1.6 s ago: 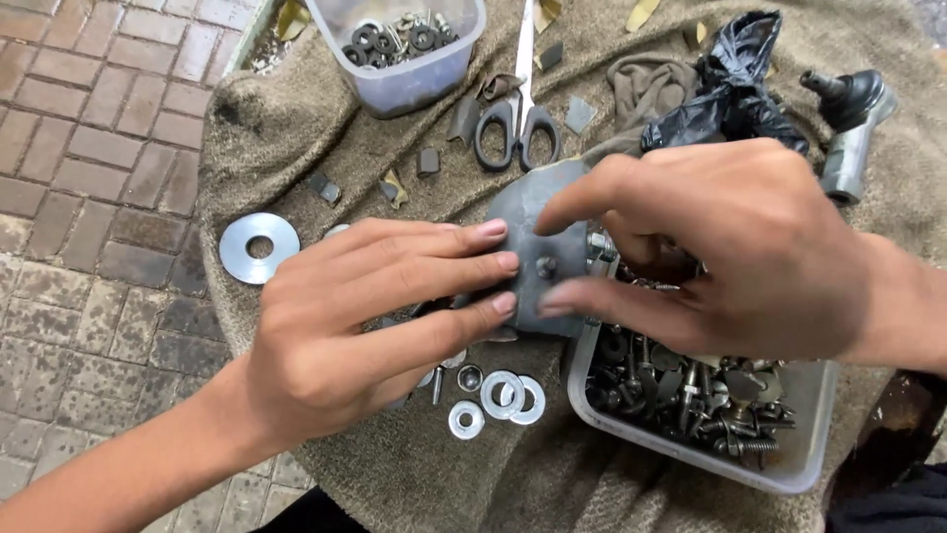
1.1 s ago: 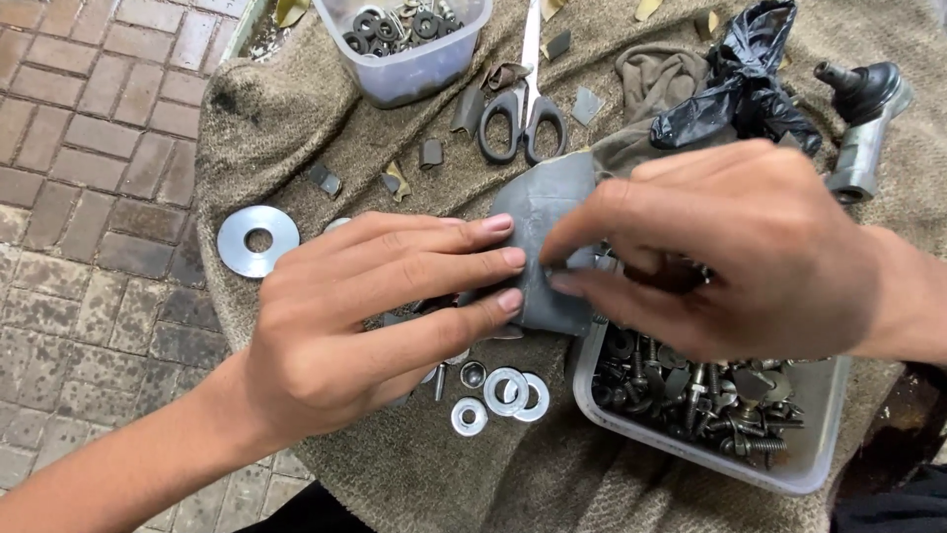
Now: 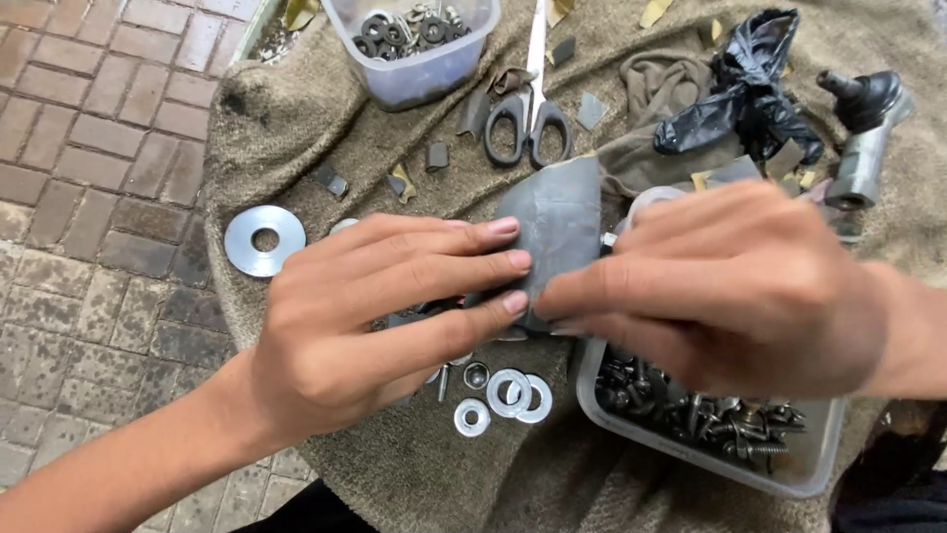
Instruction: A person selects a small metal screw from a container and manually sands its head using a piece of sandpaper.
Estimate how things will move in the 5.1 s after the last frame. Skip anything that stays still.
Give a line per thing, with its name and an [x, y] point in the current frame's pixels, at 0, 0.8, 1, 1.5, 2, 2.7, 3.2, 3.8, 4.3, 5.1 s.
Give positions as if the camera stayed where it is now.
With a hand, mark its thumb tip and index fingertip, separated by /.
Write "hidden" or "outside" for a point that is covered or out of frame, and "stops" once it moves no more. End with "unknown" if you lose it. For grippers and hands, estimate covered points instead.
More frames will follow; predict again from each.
left hand: [501, 324]/[523, 305] [506, 319]/[522, 305] [511, 314]/[522, 305] [518, 312]/[523, 308] [501, 316]/[523, 303] [507, 319]/[522, 305] [507, 314]/[523, 300] [495, 324]/[523, 305] stops
right hand: [566, 308]/[543, 298] [567, 289]/[553, 309] [569, 215]/[559, 216] [567, 223]/[560, 213] [575, 277]/[559, 305] [573, 216]/[565, 203] [581, 223]/[568, 223] [575, 247]/[563, 230] [580, 236]/[588, 228] [567, 250]/[587, 240]

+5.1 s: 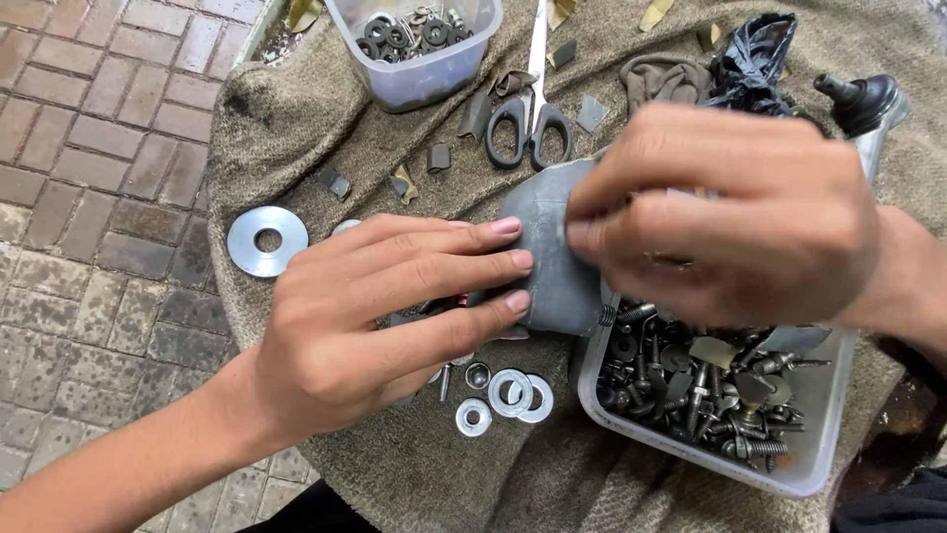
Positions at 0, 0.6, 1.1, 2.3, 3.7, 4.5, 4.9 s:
small metal screw: [570, 227] [568, 230] [578, 278] hidden [560, 249] [569, 221] hidden
left hand: [496, 324]/[522, 306] [498, 327]/[524, 303] [519, 327]/[524, 299] stops
right hand: [568, 252]/[588, 242] [562, 235]/[620, 245] [601, 309]/[623, 333] [616, 202]/[593, 210] [569, 244]/[579, 243] [562, 226]/[607, 231] [563, 271]/[614, 278]

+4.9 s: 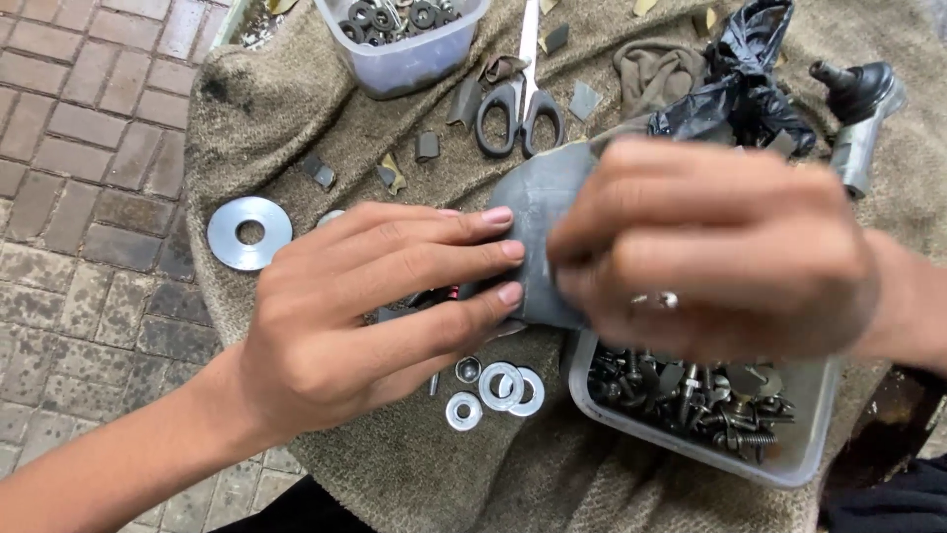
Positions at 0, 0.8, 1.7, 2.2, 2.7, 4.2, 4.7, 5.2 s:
small metal screw: hidden hidden [555, 279] [562, 245] [567, 213] hidden [552, 240] [537, 280]
right hand: [553, 266]/[605, 273] [563, 269]/[630, 285] [561, 290]/[625, 304] [563, 245]/[612, 267] [565, 201]/[630, 231] [564, 269]/[652, 286] [535, 259]/[611, 268] [596, 321]/[578, 293]

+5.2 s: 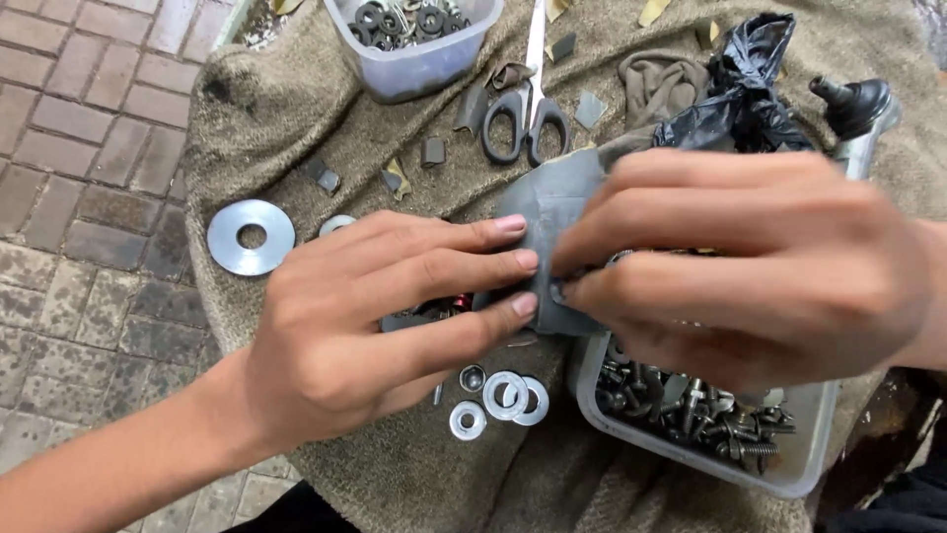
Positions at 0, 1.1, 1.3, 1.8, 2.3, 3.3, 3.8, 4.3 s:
small metal screw: [558, 292] [565, 251] [560, 275] [564, 306] [566, 281] [568, 241] [569, 223] [568, 221]
right hand: [623, 336]/[597, 304] [565, 255]/[570, 228] [572, 284]/[569, 257] [555, 318]/[561, 299] [573, 295]/[560, 262] [579, 241]/[564, 238] [588, 227]/[560, 220] [592, 224]/[559, 217]

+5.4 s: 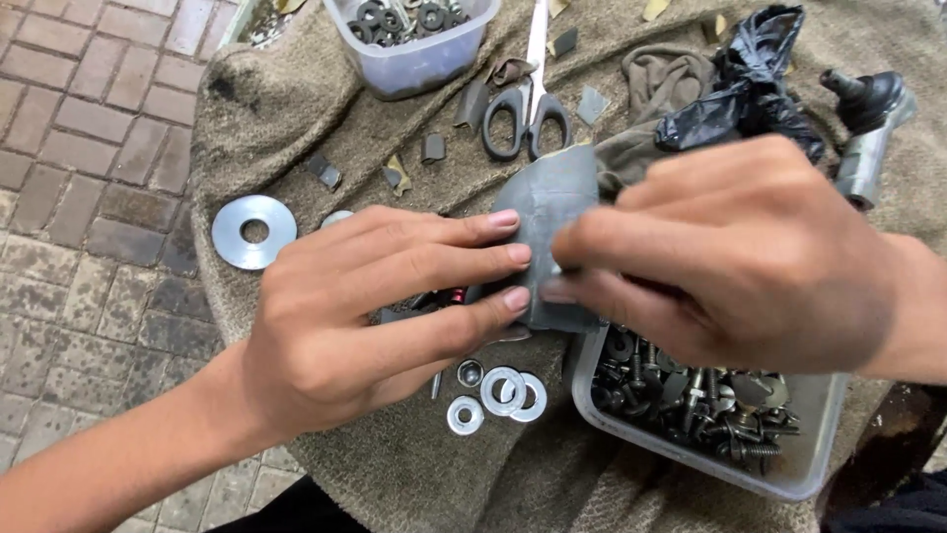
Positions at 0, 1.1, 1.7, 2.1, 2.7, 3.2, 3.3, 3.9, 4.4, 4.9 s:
small metal screw: [558, 271] [564, 224] [570, 216] [562, 270] [563, 236] [557, 273] [574, 192] [568, 189] [568, 194] [557, 256]
right hand: [548, 283]/[567, 264] [560, 241]/[577, 218] [572, 232]/[560, 202] [562, 281]/[554, 269] [568, 255]/[559, 238] [555, 296]/[545, 270] [576, 203]/[578, 177] [569, 209]/[578, 189] [562, 218]/[583, 197] [559, 275]/[560, 269]

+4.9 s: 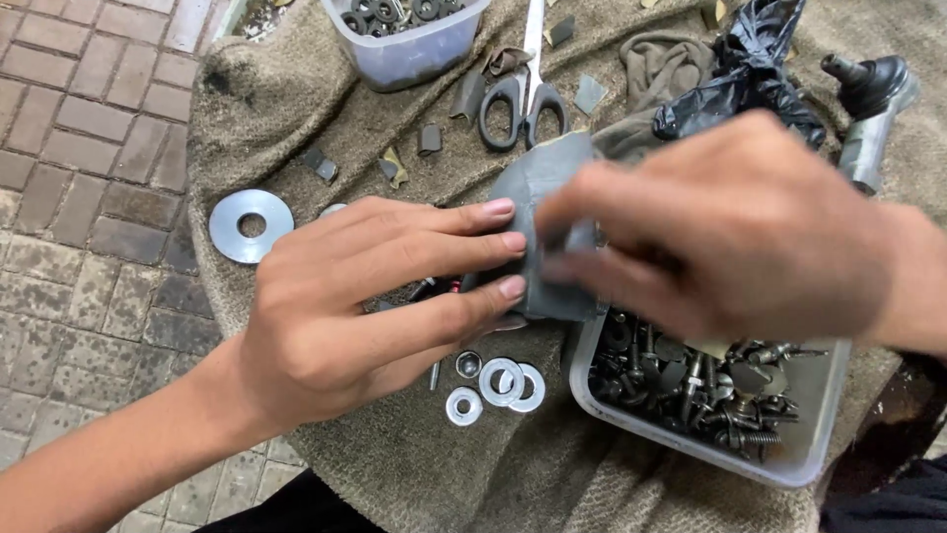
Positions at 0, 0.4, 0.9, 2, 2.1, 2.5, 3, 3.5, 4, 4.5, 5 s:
small metal screw: [552, 246] [563, 169] [563, 189] [559, 220] [568, 176] [556, 233] [565, 237] [566, 181] [562, 231] [558, 277] [562, 215]
right hand: [554, 265]/[555, 259] [557, 185]/[576, 174] [551, 210]/[569, 195] [553, 233]/[568, 231] [554, 213]/[578, 207] [566, 264]/[546, 204] [569, 242]/[568, 227] [560, 193]/[577, 169] [570, 244]/[562, 235] [553, 294]/[555, 267] [560, 243]/[563, 212]

